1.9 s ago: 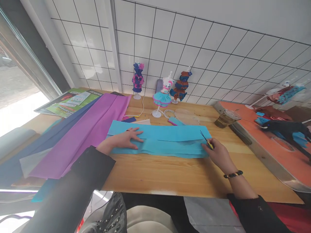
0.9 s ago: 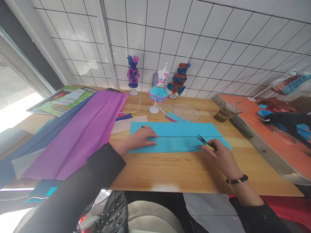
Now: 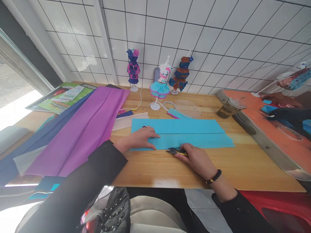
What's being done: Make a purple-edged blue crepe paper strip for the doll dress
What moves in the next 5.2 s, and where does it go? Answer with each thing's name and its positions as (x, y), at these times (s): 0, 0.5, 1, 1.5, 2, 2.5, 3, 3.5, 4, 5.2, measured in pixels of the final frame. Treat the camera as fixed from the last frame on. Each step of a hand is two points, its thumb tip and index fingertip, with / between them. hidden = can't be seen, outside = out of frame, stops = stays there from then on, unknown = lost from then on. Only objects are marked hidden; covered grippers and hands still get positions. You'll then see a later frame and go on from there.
yellow and black thread snips: (179, 151) (174, 152) (171, 151) (168, 150) (168, 150) (165, 150) (163, 150) (162, 150) (161, 151) (156, 150)
left hand: (156, 150)/(160, 140) (155, 148)/(158, 141) (153, 146)/(158, 142) (153, 147)/(158, 142) (153, 147)/(158, 142) (153, 148)/(157, 142) (153, 147)/(157, 142) (152, 147)/(157, 142) (153, 148)/(157, 142) (144, 149)/(150, 139)
right hand: (177, 154)/(181, 151) (172, 156)/(176, 151) (168, 155)/(173, 150) (166, 154)/(170, 149) (166, 153)/(172, 151) (162, 154)/(170, 151) (160, 153)/(167, 151) (160, 154)/(166, 150) (157, 153)/(165, 151) (152, 154)/(160, 151)

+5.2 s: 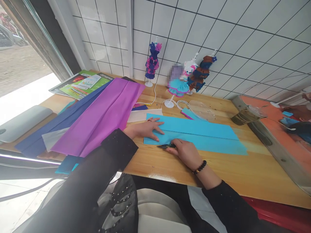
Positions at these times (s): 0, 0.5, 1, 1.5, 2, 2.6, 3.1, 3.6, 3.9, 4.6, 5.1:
yellow and black thread snips: (170, 146) (168, 147) (166, 147) (164, 146) (161, 146) (159, 146) (157, 146) (155, 146) (155, 146) (152, 145) (168, 155)
right hand: (167, 149)/(173, 147) (166, 150)/(172, 147) (164, 149)/(170, 147) (162, 149)/(169, 147) (160, 149)/(167, 147) (157, 149)/(165, 146) (156, 149)/(163, 146) (154, 149)/(161, 145) (154, 148)/(161, 145) (151, 148)/(158, 144) (165, 158)/(169, 152)

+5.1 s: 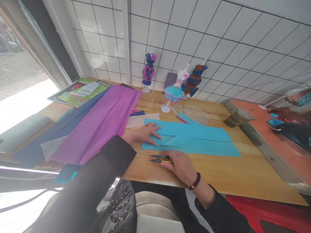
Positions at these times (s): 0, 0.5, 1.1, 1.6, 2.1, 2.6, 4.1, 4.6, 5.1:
blue crepe paper sheet: (189, 138) (190, 136) (188, 138) (189, 136) (189, 137) (188, 153) (141, 119) (102, 86) (105, 95)
narrow blue crepe paper strip: hidden hidden hidden hidden hidden hidden (178, 158) (178, 158) (185, 151)
yellow and black thread snips: (165, 159) hidden hidden (262, 152) stops
left hand: (156, 147)/(161, 140) (160, 135)/(161, 129) (159, 127)/(158, 119) (162, 122)/(160, 121) (153, 122)/(156, 125) (147, 155)/(150, 155) (108, 118)/(107, 121) (90, 97)/(89, 103) unknown

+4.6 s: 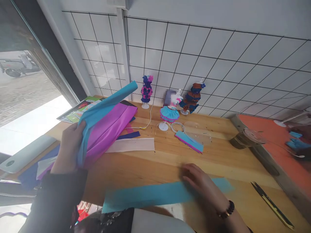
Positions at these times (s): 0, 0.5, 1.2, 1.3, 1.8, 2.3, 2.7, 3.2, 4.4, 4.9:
blue crepe paper sheet: (100, 111) (102, 118) (105, 127) (105, 127) (105, 130) (104, 130) (88, 124) (84, 127) (86, 128) (89, 139)
narrow blue crepe paper strip: (168, 193) (178, 183) (188, 178) (187, 179) (179, 177) (174, 177) (173, 179) stops
purple crepe paper sheet: (107, 129) (107, 129) (107, 129) (107, 129) (107, 129) (104, 140) (92, 139) (96, 138) (96, 141) (88, 143)
right hand: (186, 177)/(182, 169) (190, 184)/(190, 188) (199, 180)/(198, 182) (200, 177)/(196, 176) (189, 173)/(185, 169) (172, 173)/(168, 169) (170, 176)/(167, 174) (171, 176)/(168, 173) stops

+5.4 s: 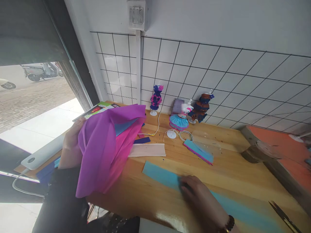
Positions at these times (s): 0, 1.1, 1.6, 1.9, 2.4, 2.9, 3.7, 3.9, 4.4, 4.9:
purple crepe paper sheet: (102, 146) (195, 208) (204, 212) (196, 200) (177, 162) (177, 160) (177, 170) (175, 170) (172, 169) (170, 168)
left hand: (86, 120)/(87, 123) (156, 172)/(162, 169) (150, 196)/(155, 193) (151, 160)/(150, 160) (149, 137)/(148, 137) (145, 135)/(147, 135) (140, 160)/(140, 155) (144, 155)/(144, 148) (137, 140)/(136, 138) (130, 150)/(124, 149)

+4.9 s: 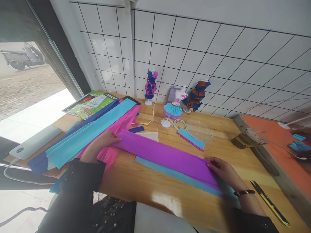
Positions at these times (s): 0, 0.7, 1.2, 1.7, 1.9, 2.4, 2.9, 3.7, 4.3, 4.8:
purple crepe paper sheet: (163, 155) (167, 156) (168, 152) (168, 148) (168, 147) (165, 144) (166, 144) (165, 146) stops
left hand: (122, 139)/(117, 138) (121, 137)/(117, 140) (130, 127)/(127, 130) (129, 128)/(127, 130) (129, 130)/(124, 128) (148, 151)/(155, 148) (149, 148)/(152, 149) (156, 153)/(158, 154) (158, 154)/(157, 156) (160, 155)/(159, 156)
right hand: (207, 165)/(205, 163) (214, 160)/(212, 158) (213, 156)/(211, 154) (216, 157)/(215, 152) (218, 157)/(216, 154) (205, 177)/(200, 168) (211, 180)/(204, 173) (196, 184)/(190, 175) (207, 176)/(202, 171) (213, 179)/(210, 176)

